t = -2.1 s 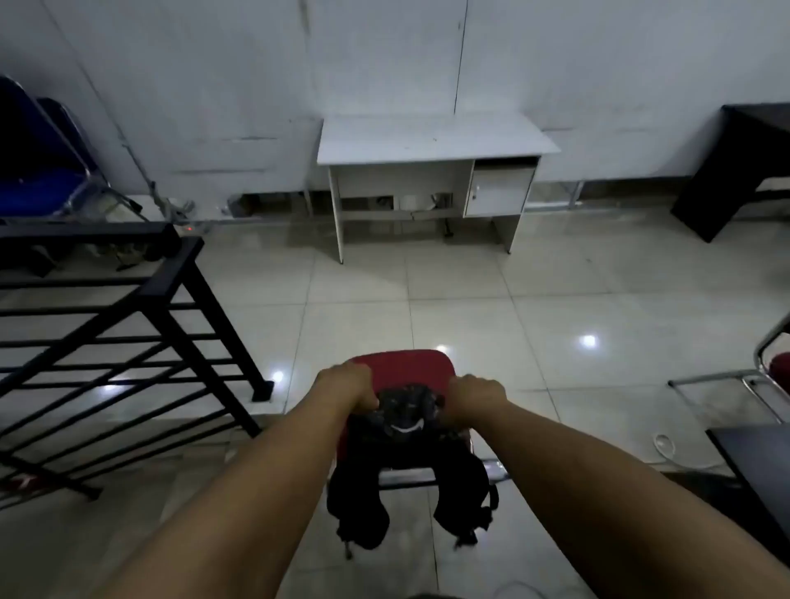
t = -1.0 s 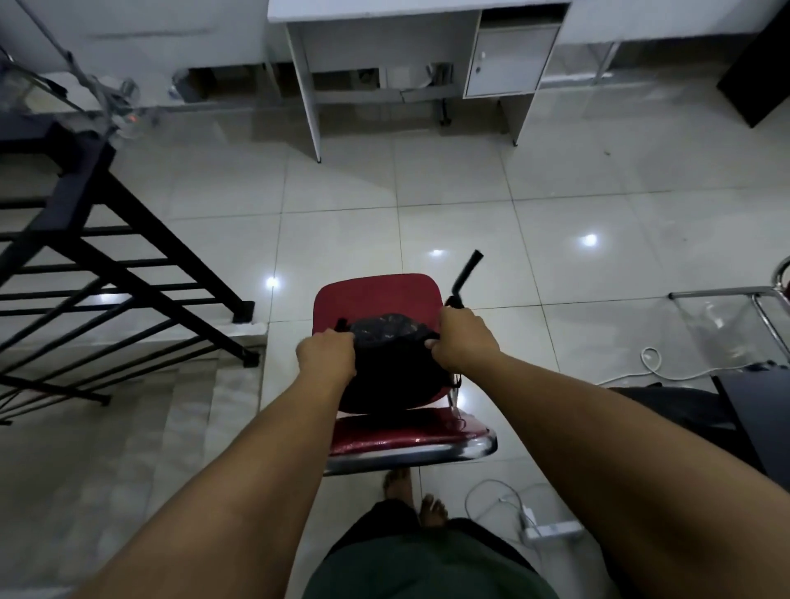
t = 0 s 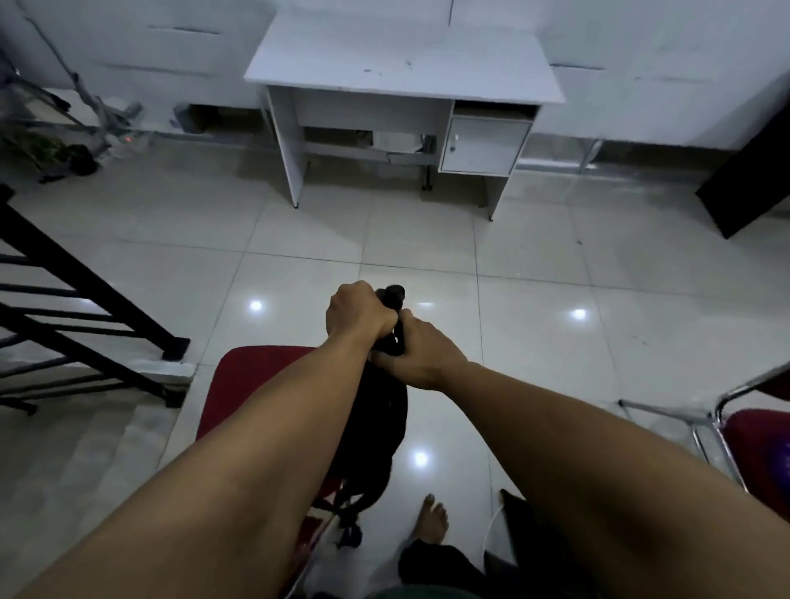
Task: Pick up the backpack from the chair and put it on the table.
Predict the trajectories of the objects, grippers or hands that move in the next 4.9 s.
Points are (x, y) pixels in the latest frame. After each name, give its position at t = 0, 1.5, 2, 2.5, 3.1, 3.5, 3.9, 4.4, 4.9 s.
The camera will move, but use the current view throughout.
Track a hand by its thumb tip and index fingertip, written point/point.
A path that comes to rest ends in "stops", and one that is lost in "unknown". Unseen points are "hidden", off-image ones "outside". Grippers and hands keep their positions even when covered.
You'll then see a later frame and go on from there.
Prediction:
black Nike backpack: (374, 414) (512, 146) (526, 75) outside outside outside outside (508, 2) (508, 5)
left hand: (380, 319)/(376, 317) (500, 61)/(508, 59) outside outside outside outside outside outside outside
right hand: (369, 355)/(392, 332) (578, 69)/(566, 64) outside outside outside outside outside outside outside

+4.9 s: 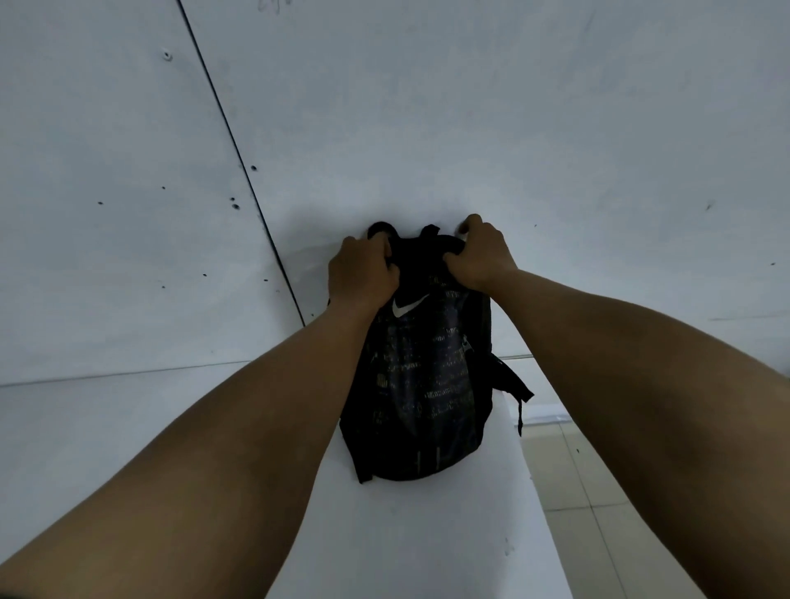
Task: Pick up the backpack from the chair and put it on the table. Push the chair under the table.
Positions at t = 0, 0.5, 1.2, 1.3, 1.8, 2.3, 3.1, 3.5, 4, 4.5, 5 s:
black Nike backpack: (417, 362) (418, 359) (413, 336) (413, 336) (413, 336) (413, 336) (413, 336) (413, 336) (413, 336) (413, 336) hidden
left hand: (385, 261)/(383, 258) (396, 291)/(393, 284) (381, 429)/(370, 421) (363, 479)/(352, 462) outside outside unknown
right hand: (450, 254)/(462, 232) (457, 274)/(471, 249) (438, 408)/(453, 390) (436, 456)/(452, 442) outside outside unknown

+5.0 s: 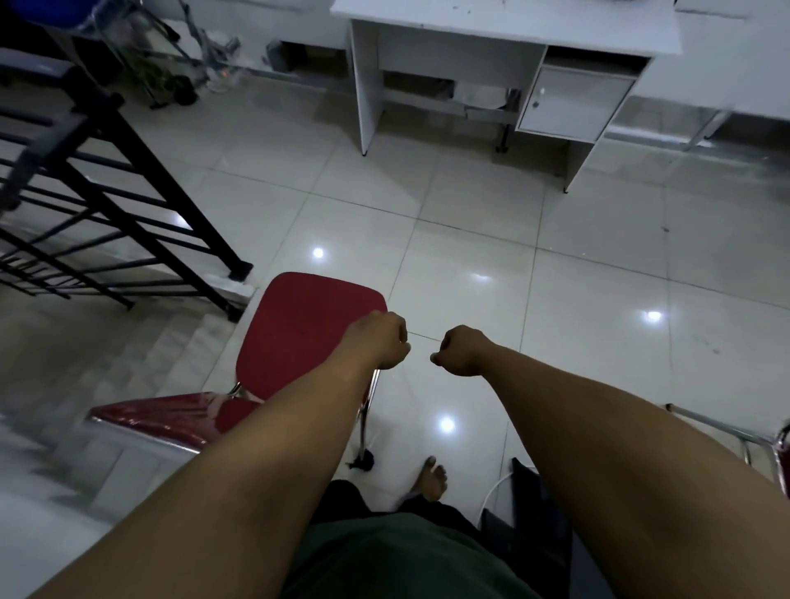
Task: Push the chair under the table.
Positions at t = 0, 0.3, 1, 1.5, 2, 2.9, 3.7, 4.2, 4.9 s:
red chair with chrome frame: (296, 358) (296, 358) (296, 358) (296, 358) (294, 357) (299, 340) (320, 302) (342, 266) (372, 214)
left hand: (404, 343)/(403, 340) (368, 364)/(366, 360) (247, 423)/(251, 415) (195, 452)/(186, 450) (152, 444)/(185, 415) (145, 396)/(182, 379) (192, 329)/(221, 320) (232, 266)/(259, 260) (298, 192)/(316, 185)
right hand: (435, 354)/(449, 355) (394, 375)/(408, 376) (274, 431)/(292, 429) (227, 430)/(240, 438) (173, 481)/(216, 447) (228, 428)/(218, 397) (274, 361)/(262, 333) (310, 295)/(298, 272) (362, 213)/(352, 194)

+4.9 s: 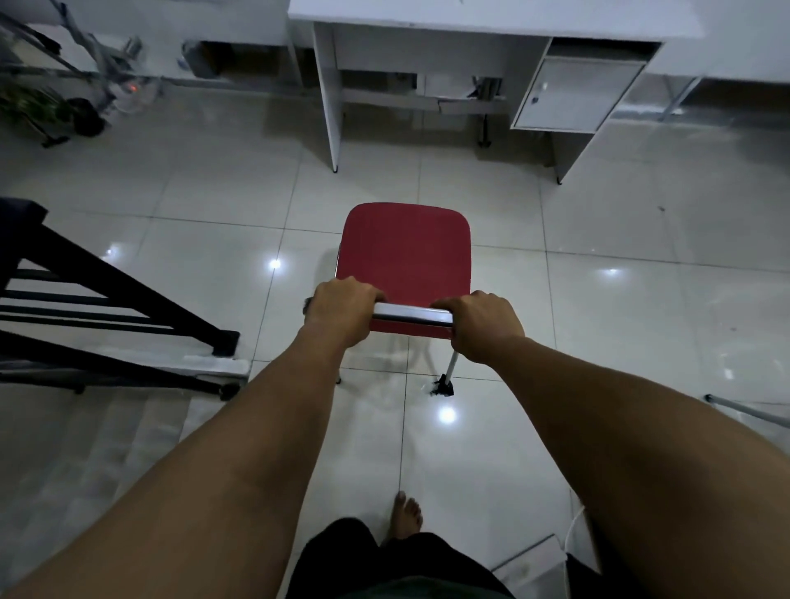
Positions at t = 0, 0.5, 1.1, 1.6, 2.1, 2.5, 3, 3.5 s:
red chair with chrome frame: (402, 274) (408, 218) (418, 163) (431, 120) (438, 91) (440, 82) (438, 62) (444, 62)
left hand: (362, 317)/(384, 302) (367, 235)/(388, 222) (395, 160)/(406, 152) (409, 105)/(422, 97) (422, 64)/(432, 58) (423, 53)/(433, 47) (421, 28)/(431, 20) (422, 14)/(432, 7)
right hand: (458, 332)/(433, 304) (454, 251)/(431, 227) (466, 170)/(449, 159) (475, 115)/(459, 105) (479, 81)/(464, 69) (483, 62)/(466, 52) (477, 35)/(461, 24) (474, 17)/(465, 4)

